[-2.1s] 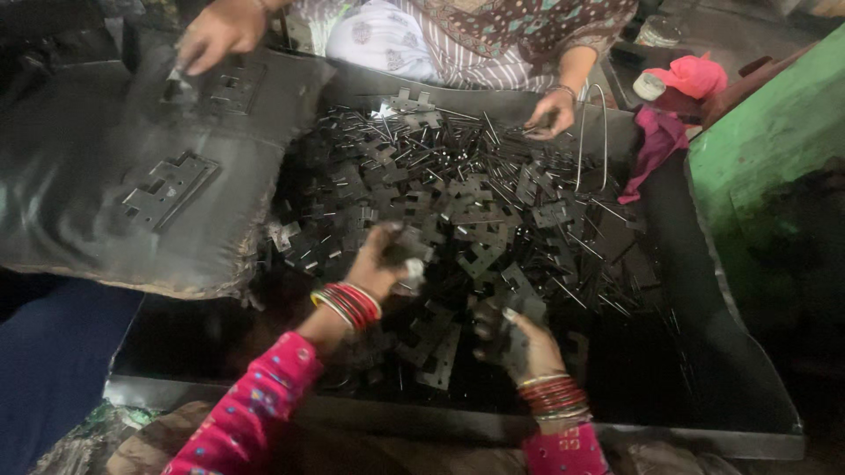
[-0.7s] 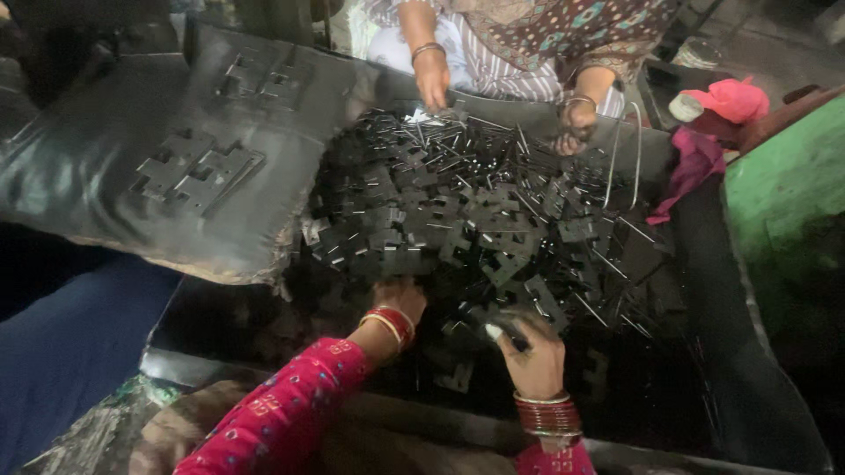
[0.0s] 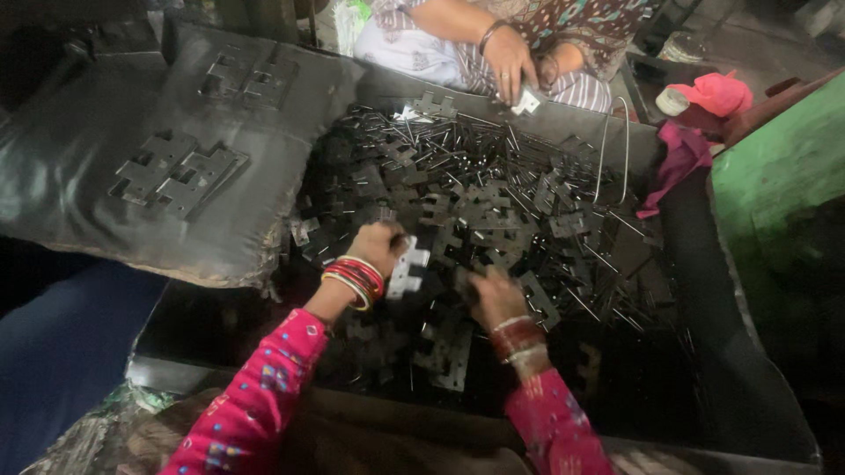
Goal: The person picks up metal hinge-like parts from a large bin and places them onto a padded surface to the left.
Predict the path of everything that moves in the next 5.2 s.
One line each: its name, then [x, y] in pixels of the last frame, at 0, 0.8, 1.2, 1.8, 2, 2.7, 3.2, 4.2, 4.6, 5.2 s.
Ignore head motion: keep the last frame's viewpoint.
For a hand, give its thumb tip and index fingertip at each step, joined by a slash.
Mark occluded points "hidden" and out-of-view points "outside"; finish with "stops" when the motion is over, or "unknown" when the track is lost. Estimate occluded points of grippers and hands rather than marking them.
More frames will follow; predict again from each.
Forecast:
notched metal hinge plate: [407, 267] [439, 262] [347, 181] [191, 180] stops
notched metal hinge plate: hidden hidden hidden hidden hidden [377, 244] [398, 213] [274, 126] [77, 123] hidden
dark metal hinge leaf: [470, 284] [499, 304] hidden hidden hidden hidden hidden hidden hidden hidden
left hand: [406, 247]/[403, 239] [446, 263]/[441, 251] [342, 217]/[338, 218] [294, 165]/[272, 141] [393, 269]/[388, 265] [392, 270]/[392, 263] [389, 191]/[408, 201] [276, 166]/[271, 151] [100, 135]/[77, 118] [400, 308]/[394, 305]
right hand: [478, 290]/[477, 275] [514, 286]/[502, 282] [445, 289]/[456, 278] [451, 288]/[460, 281] [478, 288]/[483, 278] [495, 276]/[494, 259] [440, 284]/[452, 269] [430, 354]/[438, 330] [452, 360]/[442, 330] [601, 295]/[598, 281]

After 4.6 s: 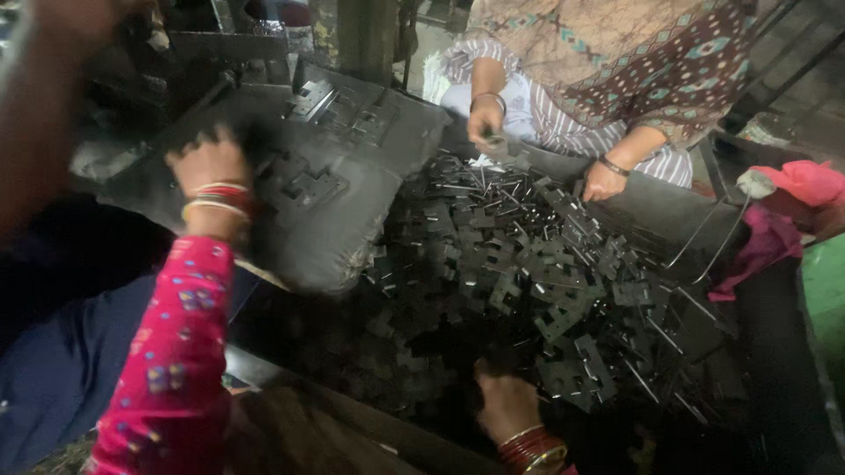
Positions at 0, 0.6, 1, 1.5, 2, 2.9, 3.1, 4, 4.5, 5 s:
notched metal hinge plate: [227, 136] hidden hidden hidden [208, 162] stops
notched metal hinge plate: hidden hidden [424, 329] [456, 280] [508, 359] [447, 258] [414, 178] [337, 166] stops
notched metal hinge plate: hidden hidden hidden hidden hidden hidden hidden hidden [432, 288] [449, 262]
dark metal hinge leaf: hidden [647, 351] [617, 348] [559, 333] [523, 377] hidden hidden hidden hidden hidden
dark metal hinge leaf: hidden [496, 401] [496, 401] [496, 401] [503, 393] [516, 379] [516, 378] [584, 364] [570, 356] [558, 350]
left hand: [237, 147]/[224, 131] [445, 342]/[440, 338] [426, 336]/[423, 327] [445, 267]/[448, 259] [515, 362]/[500, 330] [456, 276]/[465, 255] [402, 202]/[405, 179] [434, 308]/[434, 302] [437, 305]/[440, 292] [455, 255]/[461, 248]
right hand: [490, 405]/[484, 373] [661, 367]/[660, 353] [611, 361]/[614, 330] [546, 339]/[550, 323] [541, 344]/[521, 345] [522, 381]/[539, 367] [512, 383]/[532, 367] [571, 366]/[568, 353] [493, 361]/[492, 352] [539, 348]/[541, 338]

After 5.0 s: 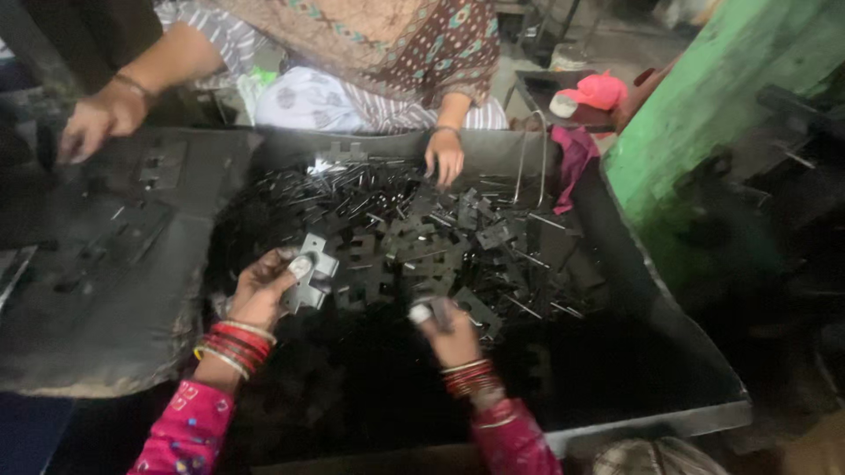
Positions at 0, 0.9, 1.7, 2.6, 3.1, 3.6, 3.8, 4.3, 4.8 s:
notched metal hinge plate: [309, 273] [367, 284] [297, 231] [39, 270] [39, 270] hidden hidden hidden hidden
notched metal hinge plate: hidden hidden hidden hidden hidden [337, 341] [329, 322] [404, 341] [386, 314]
dark metal hinge leaf: hidden hidden [486, 324] [494, 321] [441, 329] [390, 337] [474, 308] [417, 338] hidden
left hand: [300, 267]/[305, 257] [350, 310]/[349, 278] [275, 255]/[278, 233] [334, 357]/[328, 357] [334, 369]/[330, 350] [344, 355]/[346, 341] [321, 310]/[322, 294] [403, 352]/[393, 323] [367, 325]/[368, 306]
right hand: [421, 316]/[420, 307] [440, 354]/[455, 324] [498, 299]/[493, 289] [516, 289]/[483, 286] [399, 365]/[394, 357] [400, 353]/[393, 334] [455, 302]/[455, 294] [431, 314]/[416, 318] [432, 346]/[440, 321]

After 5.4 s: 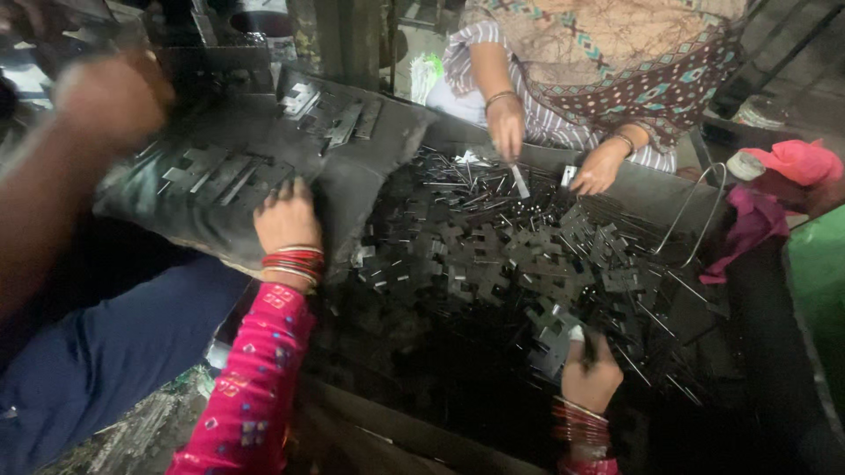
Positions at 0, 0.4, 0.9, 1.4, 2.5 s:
notched metal hinge plate: [284, 186] [296, 200] [296, 200] [296, 200] hidden
notched metal hinge plate: hidden hidden [414, 299] [453, 267] [411, 233]
dark metal hinge leaf: [556, 343] [631, 362] [491, 368] [604, 343] hidden
left hand: [310, 201]/[304, 174] [434, 314]/[427, 311] [428, 329]/[427, 320] [429, 267]/[436, 245] [416, 264]/[423, 244]
right hand: [576, 335]/[584, 328] [664, 342]/[645, 328] [498, 380]/[491, 359] [569, 345]/[571, 334] [535, 334]/[549, 327]

